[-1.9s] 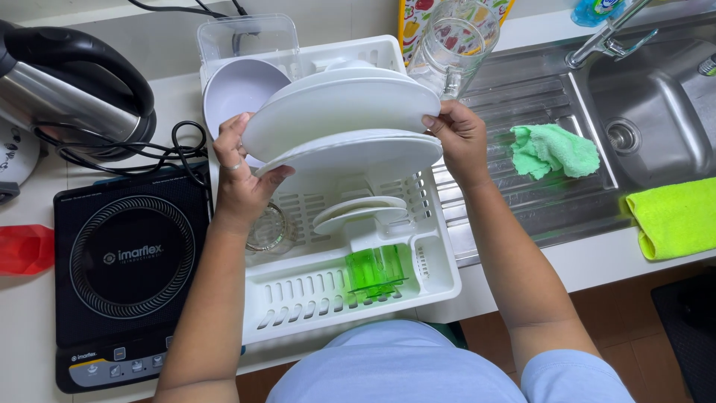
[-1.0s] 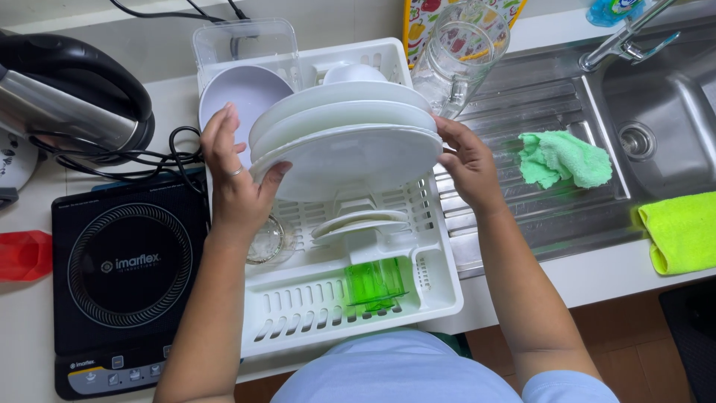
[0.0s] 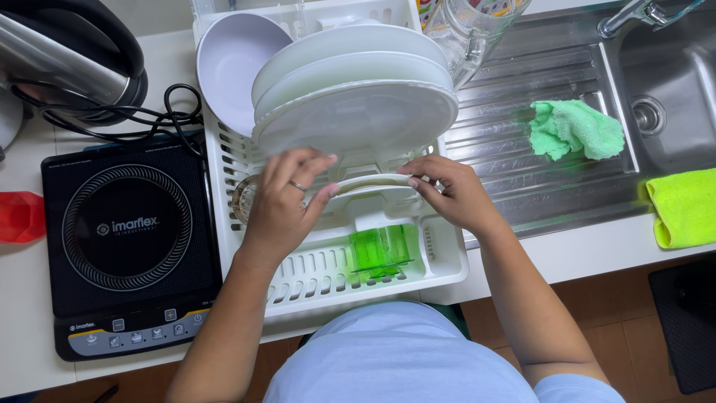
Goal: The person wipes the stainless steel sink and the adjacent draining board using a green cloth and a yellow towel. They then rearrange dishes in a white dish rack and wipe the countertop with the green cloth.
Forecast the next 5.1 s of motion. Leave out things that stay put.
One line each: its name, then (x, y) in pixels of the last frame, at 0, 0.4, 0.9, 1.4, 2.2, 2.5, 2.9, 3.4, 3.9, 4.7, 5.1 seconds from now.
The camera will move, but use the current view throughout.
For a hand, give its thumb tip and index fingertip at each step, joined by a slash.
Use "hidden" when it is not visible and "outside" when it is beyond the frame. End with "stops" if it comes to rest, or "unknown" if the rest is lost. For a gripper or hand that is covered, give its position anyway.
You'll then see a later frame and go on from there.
small white saucer: (369, 181) (373, 176) (375, 166) (376, 157) (369, 167) (356, 158) stops
small white saucer: (367, 197) (367, 197) (367, 197) (367, 197) (367, 197) (367, 197) (367, 192) (361, 181) (352, 191) (336, 208) (336, 208)
clear drinking glass: (246, 198) (246, 198) (246, 198) (246, 198) (246, 198) (246, 198) (246, 198) (246, 198) (246, 198) (224, 243) (225, 232)
left hand: (334, 188)/(331, 158) (336, 187)/(343, 172) (328, 176)/(337, 161) (327, 168)/(338, 152) (327, 178)/(333, 166) (328, 180)/(320, 167) (335, 198)/(331, 191) (319, 183)/(317, 180) (318, 191)/(314, 187) (269, 236)/(260, 183) (258, 234)/(242, 173)
right hand: (413, 179)/(403, 167) (413, 180)/(408, 172) (420, 163)/(416, 154) (421, 153)/(421, 146) (407, 164)/(405, 158) (412, 170)/(412, 156) (408, 189)/(408, 181) (409, 166)/(408, 160) (389, 179)/(389, 173) (277, 238)/(296, 198) (299, 249)/(317, 211)

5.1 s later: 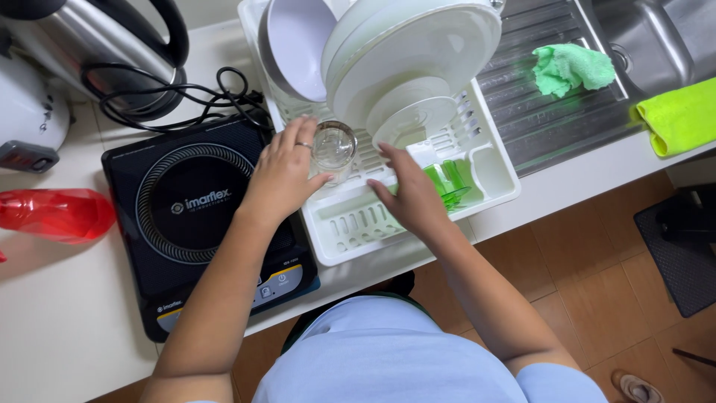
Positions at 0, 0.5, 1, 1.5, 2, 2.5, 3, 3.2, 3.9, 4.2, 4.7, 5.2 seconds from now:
white dish rack: (375, 118) (363, 116) (363, 115) (363, 118) (370, 123) (372, 129) (365, 130) (365, 131) (371, 129) (377, 124) (381, 119) (389, 122)
left hand: (328, 177)/(311, 117) (282, 141)/(273, 102) (276, 142)/(273, 105) (279, 149)/(276, 109) (282, 156)/(284, 125) (293, 160)/(280, 130) (281, 152)/(265, 116) (277, 155)/(266, 122) (350, 223)/(335, 205) (399, 266)/(394, 238) (406, 255)/(403, 246) (438, 258)/(434, 246)
right hand: (371, 183)/(385, 142) (493, 154)/(497, 146) (482, 159)/(480, 154) (483, 160)/(480, 153) (489, 168)/(486, 157) (493, 173)/(489, 166) (489, 177)/(488, 168) (488, 177)/(488, 167) (519, 196)/(507, 191) (520, 195)/(509, 186) (510, 187)/(510, 178) (532, 173)/(525, 166)

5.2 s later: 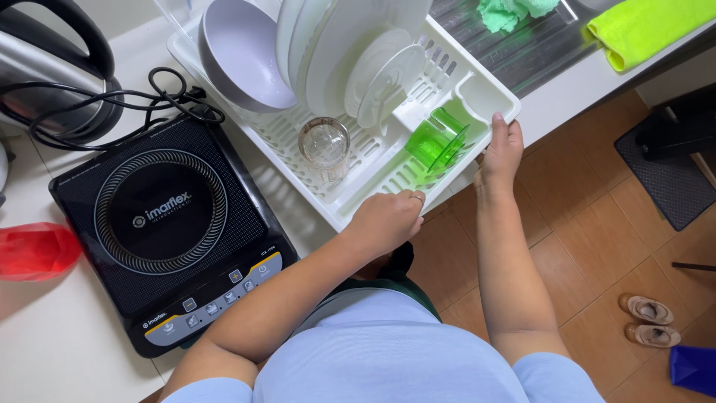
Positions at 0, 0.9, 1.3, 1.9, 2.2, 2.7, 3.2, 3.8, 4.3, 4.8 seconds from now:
white dish rack: (347, 90) (361, 76) (353, 74) stops
left hand: (418, 219)/(412, 208) (224, 65)/(197, 42) (229, 67)/(183, 38) (214, 79)/(175, 45) (283, 3)/outside outside outside outside outside outside
right hand: (499, 116)/(492, 110) (495, 129)/(491, 123) (474, 134)/(479, 125) (473, 132)/(487, 127) (511, 91)/(552, 75) outside outside outside outside outside

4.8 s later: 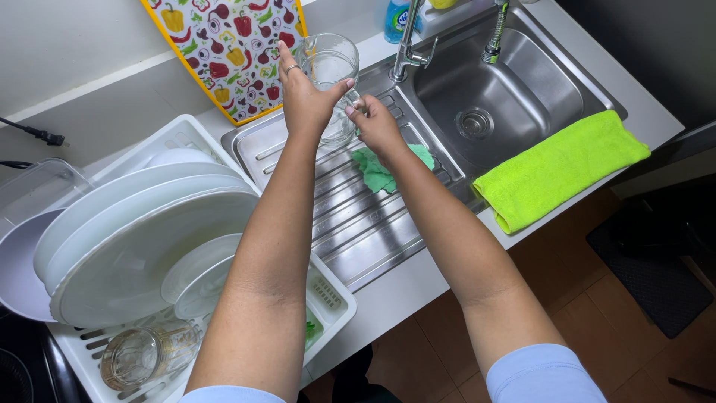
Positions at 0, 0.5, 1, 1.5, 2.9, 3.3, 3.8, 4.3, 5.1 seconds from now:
clear glass pitcher: (331, 87) (331, 81) (331, 74) (328, 68) (304, 40) stops
green cloth: (383, 169) (383, 169) (372, 156) (376, 153) (387, 127) stops
blue dish soap bottle with red cap: (402, 20) (402, 20) (402, 20) (402, 20) outside outside outside outside hidden
left hand: (352, 84)/(275, 42) (353, 82)/(291, 50) (351, 104)/(290, 70) (383, 100)/(366, 78) outside stops
right hand: (345, 108)/(352, 113) (356, 104)/(361, 104) (378, 163)/(390, 132) (384, 160)/(398, 135) outside outside outside (390, 91)/(391, 66) (396, 198)/(400, 193)

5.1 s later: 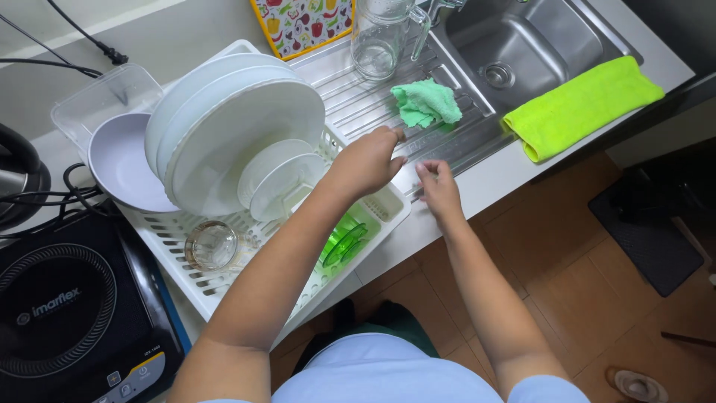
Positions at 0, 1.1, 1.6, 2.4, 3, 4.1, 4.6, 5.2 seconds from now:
white dish rack: (246, 196) (219, 204) (236, 188) (225, 200) (232, 197) (303, 173) (305, 169) (294, 167)
green cloth: (425, 103) (388, 211) (374, 244) (333, 281) (345, 280) (400, 257) (399, 251) (397, 274)
left hand: (404, 158)/(403, 136) (366, 212)/(367, 195) (254, 272)/(259, 255) (171, 269)/(125, 247) (184, 274)/(159, 246) (255, 252)/(217, 226) (263, 247)/(225, 220) (258, 239)/(220, 218)
right hand: (418, 168)/(420, 164) (388, 219)/(400, 192) (357, 242)/(380, 227) (309, 277)/(341, 253) (322, 280)/(345, 257) (395, 246)/(412, 229) (404, 232)/(419, 218) (382, 281)/(391, 265)

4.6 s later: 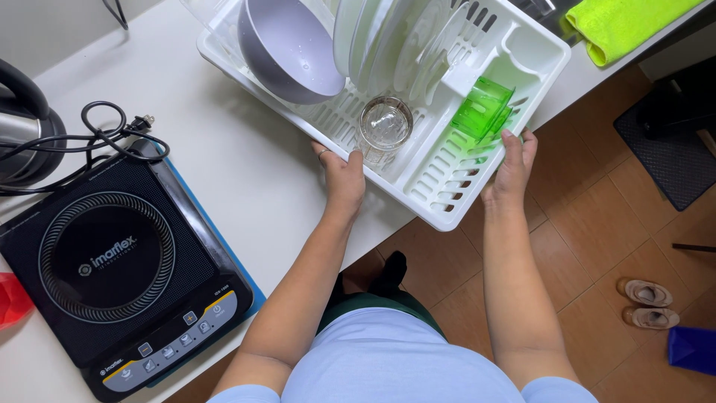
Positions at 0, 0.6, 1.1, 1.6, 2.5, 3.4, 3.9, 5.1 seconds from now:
white dish rack: (392, 76) (381, 74) (383, 70) (383, 66) (384, 64) (405, 18) stops
green cloth: (483, 162) (483, 184) (371, 239) (325, 175) (315, 149) stops
left hand: (358, 154)/(313, 129) (361, 141)/(311, 125) (341, 133)/(307, 119) (319, 118)/(266, 94) (300, 95)/(250, 67) outside outside outside
right hand: (506, 133)/(516, 122) (482, 184)/(486, 170) (383, 253)/(381, 235) (349, 221)/(329, 198) (504, 113)/(502, 97) (541, 18)/outside outside outside

